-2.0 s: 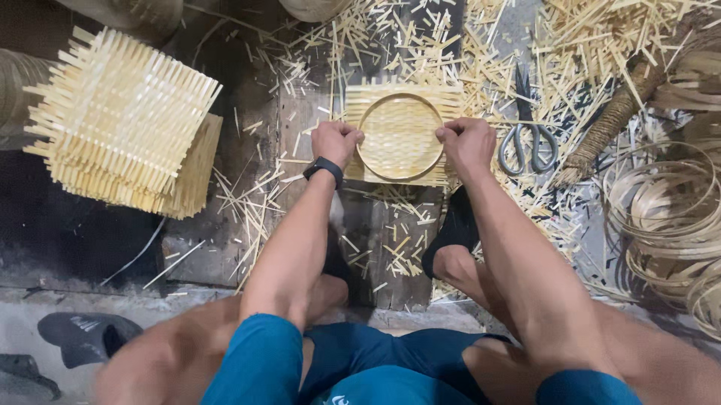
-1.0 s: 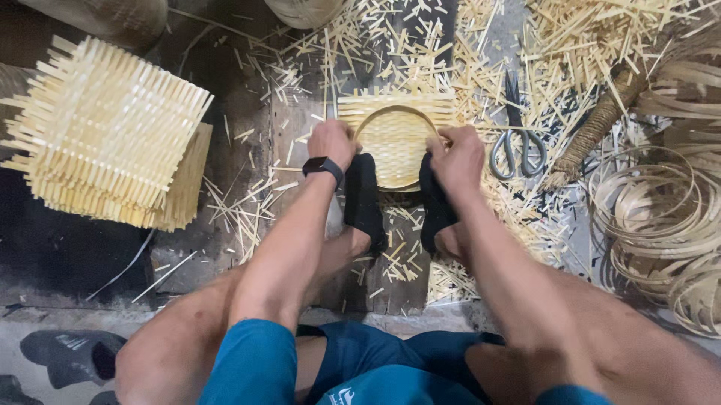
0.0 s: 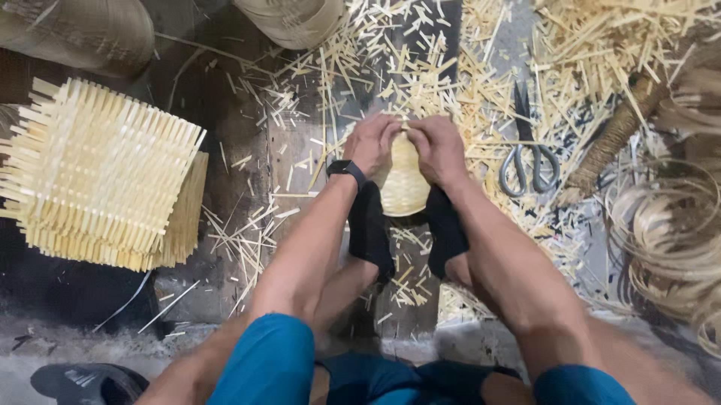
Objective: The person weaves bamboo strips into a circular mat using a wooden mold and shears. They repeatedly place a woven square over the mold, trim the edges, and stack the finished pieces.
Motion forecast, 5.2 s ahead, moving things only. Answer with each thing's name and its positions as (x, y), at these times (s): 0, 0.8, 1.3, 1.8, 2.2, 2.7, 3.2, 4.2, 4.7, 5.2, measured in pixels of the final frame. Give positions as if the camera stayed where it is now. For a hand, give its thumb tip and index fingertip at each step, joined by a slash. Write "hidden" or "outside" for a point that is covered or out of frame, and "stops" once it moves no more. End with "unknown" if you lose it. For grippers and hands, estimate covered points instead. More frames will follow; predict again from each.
woven bamboo mat: (403, 174) (403, 174) (403, 174) (418, 192) (416, 198) hidden hidden hidden hidden hidden
bamboo ring: (403, 172) (400, 178) (395, 188) (415, 189) (416, 193) (413, 183) (411, 174) (413, 185) (416, 186) (420, 183)
metal shears: (526, 144) (526, 144) (526, 144) (526, 144) (526, 144) (523, 169) (499, 205) (468, 173) (477, 171) (470, 170)
left hand: (398, 127)/(398, 124) (394, 131)/(383, 132) (365, 166)/(361, 173) (413, 169)/(402, 140) (414, 232)/(420, 223) (420, 214)/(426, 175) (426, 206)/(398, 162) (415, 218)/(419, 170) (426, 204)/(401, 158) (427, 212)/(417, 160)
right hand: (415, 135)/(420, 134) (411, 119)/(416, 138) (371, 145)/(395, 141) (547, 158)/(556, 159) (533, 207)/(542, 200) (520, 203)/(529, 193) (477, 207)/(474, 217) (483, 184)/(502, 181) (485, 182)/(504, 178) (481, 181)/(504, 173)

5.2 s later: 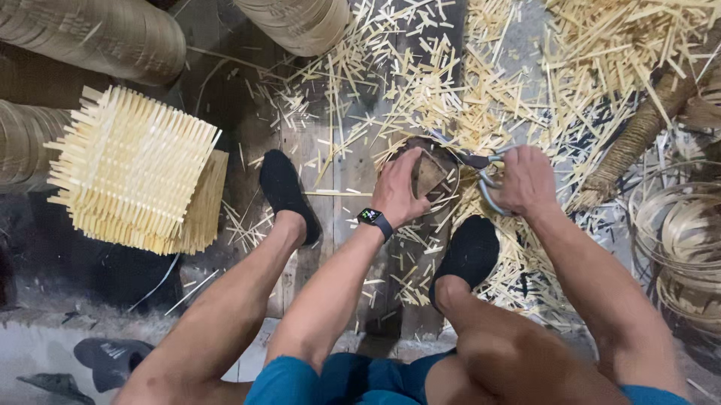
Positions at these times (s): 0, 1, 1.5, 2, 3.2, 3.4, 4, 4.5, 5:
bamboo ring: (419, 172) (415, 169) (415, 175) (417, 172) (423, 189) (424, 191) (428, 193) (430, 187) (432, 176)
round wooden mold: (424, 170) (417, 170) (419, 175) (419, 172) (425, 194) (425, 194) (431, 194) (430, 186) (444, 194)
metal shears: (475, 164) (470, 161) (477, 166) (483, 162) (528, 152) stops
left hand: (425, 201)/(416, 150) (433, 194)/(401, 148) (425, 206)/(420, 152) (432, 194)/(400, 145) (419, 154)/(418, 148) (420, 156)/(416, 152) (395, 198)/(391, 194) (405, 208)/(412, 212) (414, 202)/(407, 185)
right hand: (486, 176)/(510, 168) (489, 180)/(520, 176) (498, 175)/(516, 177) (491, 176)/(513, 169) (465, 181)/(474, 173) (451, 178)/(457, 179) (460, 208)/(460, 209) (456, 206)/(458, 212) (455, 197)/(453, 187)

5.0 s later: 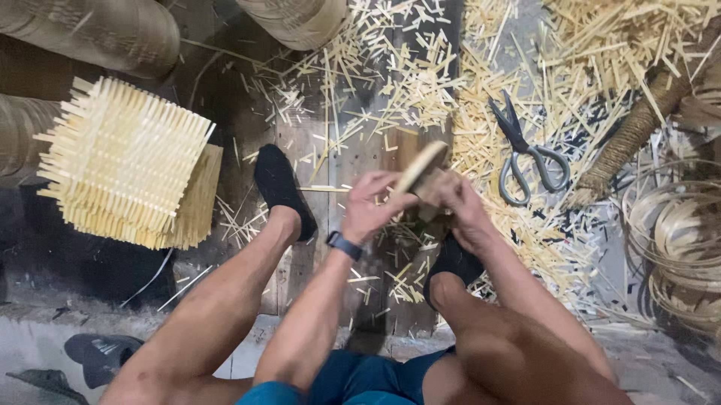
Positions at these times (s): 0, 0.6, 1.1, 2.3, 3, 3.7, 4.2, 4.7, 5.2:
woven bamboo mat: (421, 168) (408, 164) (394, 152) outside stops
bamboo ring: (421, 168) (408, 164) (396, 154) outside stops
round wooden mold: (434, 186) (473, 183) (521, 171) (508, 172) (396, 175) hidden hidden hidden hidden
woven bamboo mat: (127, 153) (127, 153) (127, 153) (127, 153) (98, 170) (397, 177) (405, 173) (408, 174) (410, 187)
left hand: (403, 194)/(397, 177) (369, 143)/(366, 154) (427, 183)/(416, 159) (327, 59)/(323, 17) (168, 163)/(141, 140) (402, 230)/(401, 210) (363, 181)/(359, 176) (354, 175)/(335, 162) (315, 149)/(296, 138)
right hand: (445, 189)/(443, 179) (505, 194)/(487, 165) (502, 192)/(540, 166) (506, 183)/(520, 163) (447, 186)/(441, 192) (437, 182)/(442, 174) (448, 184)/(458, 182) (714, 185)/outside (668, 178)/(666, 174)

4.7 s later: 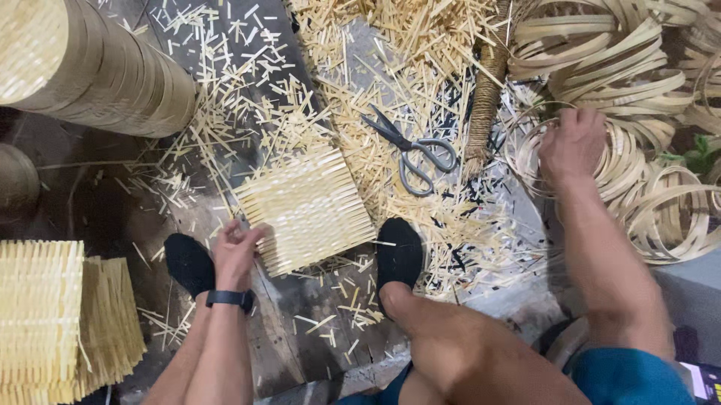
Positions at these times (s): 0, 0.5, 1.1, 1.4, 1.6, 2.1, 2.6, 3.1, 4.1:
woven bamboo mat: (305, 210) (299, 228) stops
bamboo ring: hidden hidden (315, 281) (275, 251) (262, 248) (289, 226) (319, 219) stops
bamboo ring: hidden hidden (386, 243) (499, 217) stops
left hand: (260, 229)/(239, 223) (203, 224)/(181, 220) (257, 210)/(305, 256) (207, 231)/(247, 239) (172, 240)/(194, 250) (224, 211)/(234, 229) (280, 231)/(276, 226) stops
right hand: (546, 126)/(555, 112) (515, 131)/(513, 128) (312, 281)/(310, 259) (286, 225)/(294, 200) (324, 171)/(313, 193) (334, 188)/(331, 204) (349, 202)/(352, 189) (341, 199)/(344, 190) (343, 201)/(346, 191)

